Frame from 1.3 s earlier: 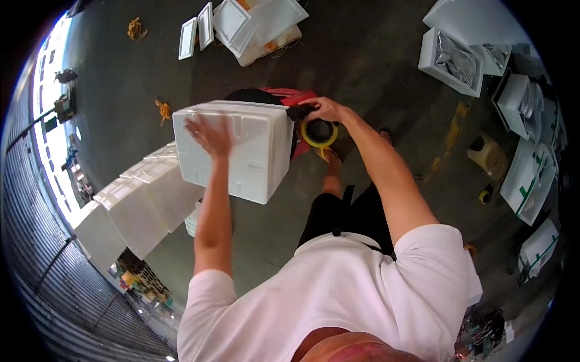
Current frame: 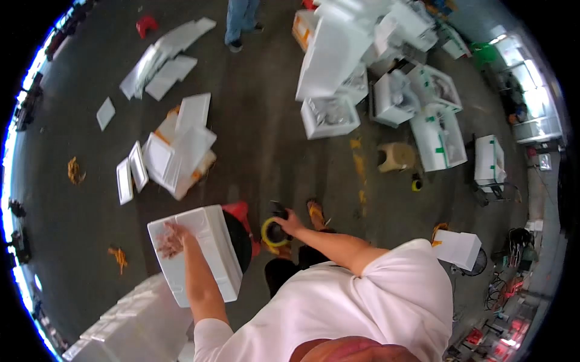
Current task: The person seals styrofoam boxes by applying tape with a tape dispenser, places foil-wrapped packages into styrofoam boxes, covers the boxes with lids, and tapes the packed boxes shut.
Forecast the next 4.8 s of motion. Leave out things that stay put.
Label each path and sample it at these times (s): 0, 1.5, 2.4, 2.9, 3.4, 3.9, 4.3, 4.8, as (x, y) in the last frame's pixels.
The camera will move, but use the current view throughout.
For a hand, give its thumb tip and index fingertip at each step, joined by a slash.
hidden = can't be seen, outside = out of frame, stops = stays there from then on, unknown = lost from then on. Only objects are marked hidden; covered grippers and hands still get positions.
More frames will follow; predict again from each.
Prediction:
white lidded styrofoam box: (197, 254) (194, 255) (195, 254) (199, 254) (205, 253) (200, 230) (203, 276) (193, 284)
tape dispenser with yellow roll: (275, 231) (355, 243) (318, 206) (219, 190) (218, 188) (194, 229) (215, 211) (197, 261)
left hand: (165, 222)/(155, 238) (176, 292)/(175, 301) (172, 289)/(171, 294) (164, 289)/(166, 287) (167, 300)/(165, 294) (187, 266)/(192, 259) (177, 308)/(180, 291) (151, 291)/(161, 278)
right hand: (273, 218)/(282, 208) (369, 236)/(368, 241) (324, 202)/(322, 200) (223, 186)/(224, 193) (220, 188)/(221, 196) (196, 236)/(205, 217) (228, 224)/(221, 210) (203, 261)/(201, 263)

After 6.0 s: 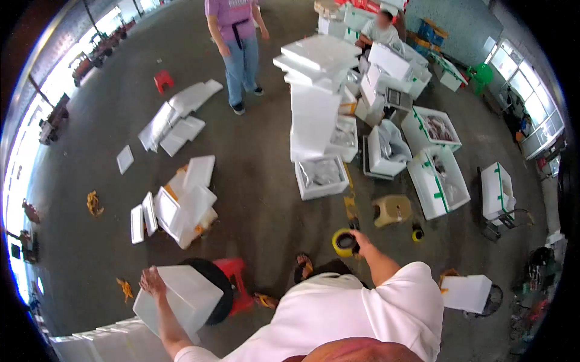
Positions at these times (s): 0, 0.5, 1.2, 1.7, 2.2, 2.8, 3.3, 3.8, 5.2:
white lidded styrofoam box: (179, 300) (176, 303) (171, 295) (169, 286) (178, 299) (188, 293) (179, 289) (176, 296) (175, 305)
tape dispenser with yellow roll: (345, 241) (297, 247) (222, 257) (213, 265) (223, 275) (223, 269) (218, 271) (233, 287) (205, 274)
left hand: (156, 269)/(150, 270) (157, 267)/(155, 273) (175, 287)/(164, 268) (178, 294)/(173, 274) (148, 280)/(134, 279) (156, 271)/(144, 268) (151, 264)/(137, 257) (144, 271)/(135, 268) (178, 285)/(168, 274)
right hand: (350, 229)/(346, 233) (301, 236)/(296, 240) (215, 247)/(213, 244) (203, 265)/(198, 264) (215, 273)/(208, 269) (214, 265)/(208, 260) (209, 267)/(204, 261) (224, 285)/(217, 280) (193, 269)/(186, 266)

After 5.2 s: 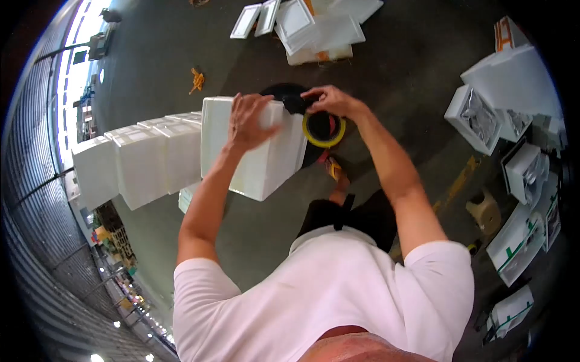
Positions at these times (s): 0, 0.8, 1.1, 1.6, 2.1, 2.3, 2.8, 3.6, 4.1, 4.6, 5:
white lidded styrofoam box: (254, 147) (250, 125) (248, 122) (245, 129) (238, 128) (233, 134) (246, 129) (277, 127) (273, 128) (288, 119) (277, 119)
tape dispenser with yellow roll: (322, 125) (340, 151) (323, 186) (309, 145) (283, 96) (207, 96) (308, 138) (354, 137) (346, 134) (352, 124) (340, 115)
left hand: (275, 121)/(269, 99) (293, 133)/(288, 110) (259, 73)/(246, 69) (217, 74)/(207, 82) (180, 138)/(195, 131) (182, 142)/(198, 131) (256, 171)/(252, 175) (306, 113)/(302, 98) (280, 80)/(270, 75) (309, 158)/(320, 131) (291, 91)/(285, 65)
right hand: (311, 111)/(301, 99) (330, 137)/(320, 121) (315, 171)/(315, 151) (325, 129)/(330, 122) (291, 73)/(282, 78) (201, 78)/(203, 80) (318, 118)/(308, 121) (347, 129)/(341, 116) (342, 123)/(338, 108) (346, 115)/(340, 103) (334, 101)/(328, 90)

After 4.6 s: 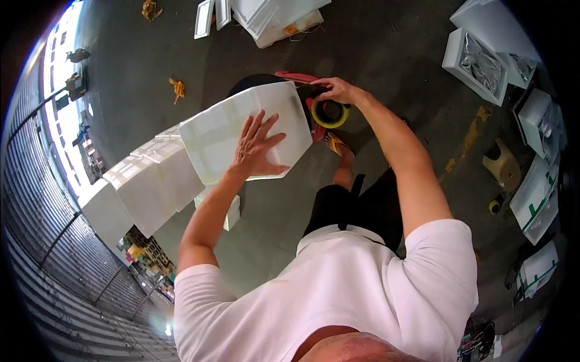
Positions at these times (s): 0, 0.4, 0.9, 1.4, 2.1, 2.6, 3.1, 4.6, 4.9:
white lidded styrofoam box: (246, 132) (237, 135) (244, 136) (242, 141) (235, 137) (238, 138) (235, 139) (233, 141) (220, 150)
tape dispenser with yellow roll: (328, 109) (312, 100) (331, 161) (311, 128) (315, 156) (329, 172) (315, 122) (285, 160) (297, 138)
left hand: (281, 166)/(285, 135) (242, 99)/(222, 74) (206, 95)/(184, 91) (191, 106)/(174, 113) (228, 93)/(197, 93) (227, 110)/(200, 107) (271, 169)/(266, 136) (194, 116)/(186, 129) (204, 156)/(187, 146)
right hand: (317, 101)/(309, 87) (301, 87)/(292, 75) (321, 155)/(313, 138) (321, 109)/(335, 99) (303, 145)/(292, 124) (316, 165)/(302, 147) (297, 108)/(282, 92) (285, 150)/(303, 126) (297, 122)/(289, 114)

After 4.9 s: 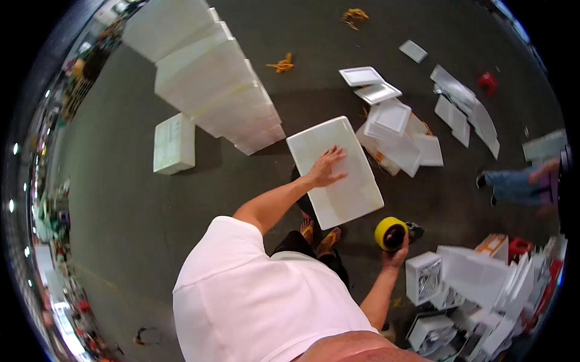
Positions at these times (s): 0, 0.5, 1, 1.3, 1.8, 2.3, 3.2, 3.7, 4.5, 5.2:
white lidded styrofoam box: (334, 172) (334, 172) (329, 170) (246, 72) (151, 36) (154, 40) (213, 58) stops
tape dispenser with yellow roll: (393, 233) (375, 123) (385, 154) (353, 60) outside outside (299, 107) (256, 343) (323, 346) (364, 323)
left hand: (346, 170)/(342, 147) (318, 207)/(310, 202) (282, 165)/(282, 170) (174, 72)/(175, 75) (118, 34)/(127, 36) (134, 69)/(147, 62) (210, 120)/(214, 122) (285, 156)/(283, 156) (304, 209)/(305, 207) (347, 184)/(345, 187)
right hand: (408, 232)/(402, 223) (387, 113)/(378, 113) (398, 142)/(390, 141) (380, 45)/(372, 38) outside outside (315, 107)/(313, 102) (282, 348)/(276, 345) (334, 353)/(329, 349) (375, 333)/(367, 329)

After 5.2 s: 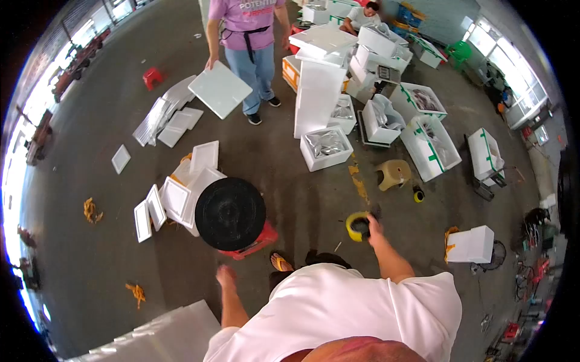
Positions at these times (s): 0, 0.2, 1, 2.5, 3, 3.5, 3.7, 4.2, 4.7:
tape dispenser with yellow roll: (361, 225) (384, 281) (394, 199) (358, 144) (268, 150) (245, 177) (266, 169) (322, 149) (327, 130)
open styrofoam box with foil package: (326, 148) (326, 148) (326, 148) (328, 150) (231, 178) (210, 200) stops
white styrofoam lid: (220, 89) (220, 89) (220, 89) (220, 89) (220, 89) (220, 89) (220, 89) (233, 112) (300, 177)
left hand: (225, 265)/(228, 267) (208, 222)/(210, 222) (294, 186)/(294, 187) (316, 147)/(310, 150) (219, 212)/(214, 216) (192, 213)/(177, 213) (197, 212)/(186, 214) (215, 130)/(218, 134) (246, 168)/(244, 168)
right hand: (370, 213)/(369, 219) (391, 267)/(388, 275) (405, 191)/(400, 199) (359, 134)/(358, 140) (262, 136)/(263, 139) (240, 167)/(240, 169) (263, 158)/(263, 161) (327, 138)/(323, 142) (331, 116)/(325, 121)

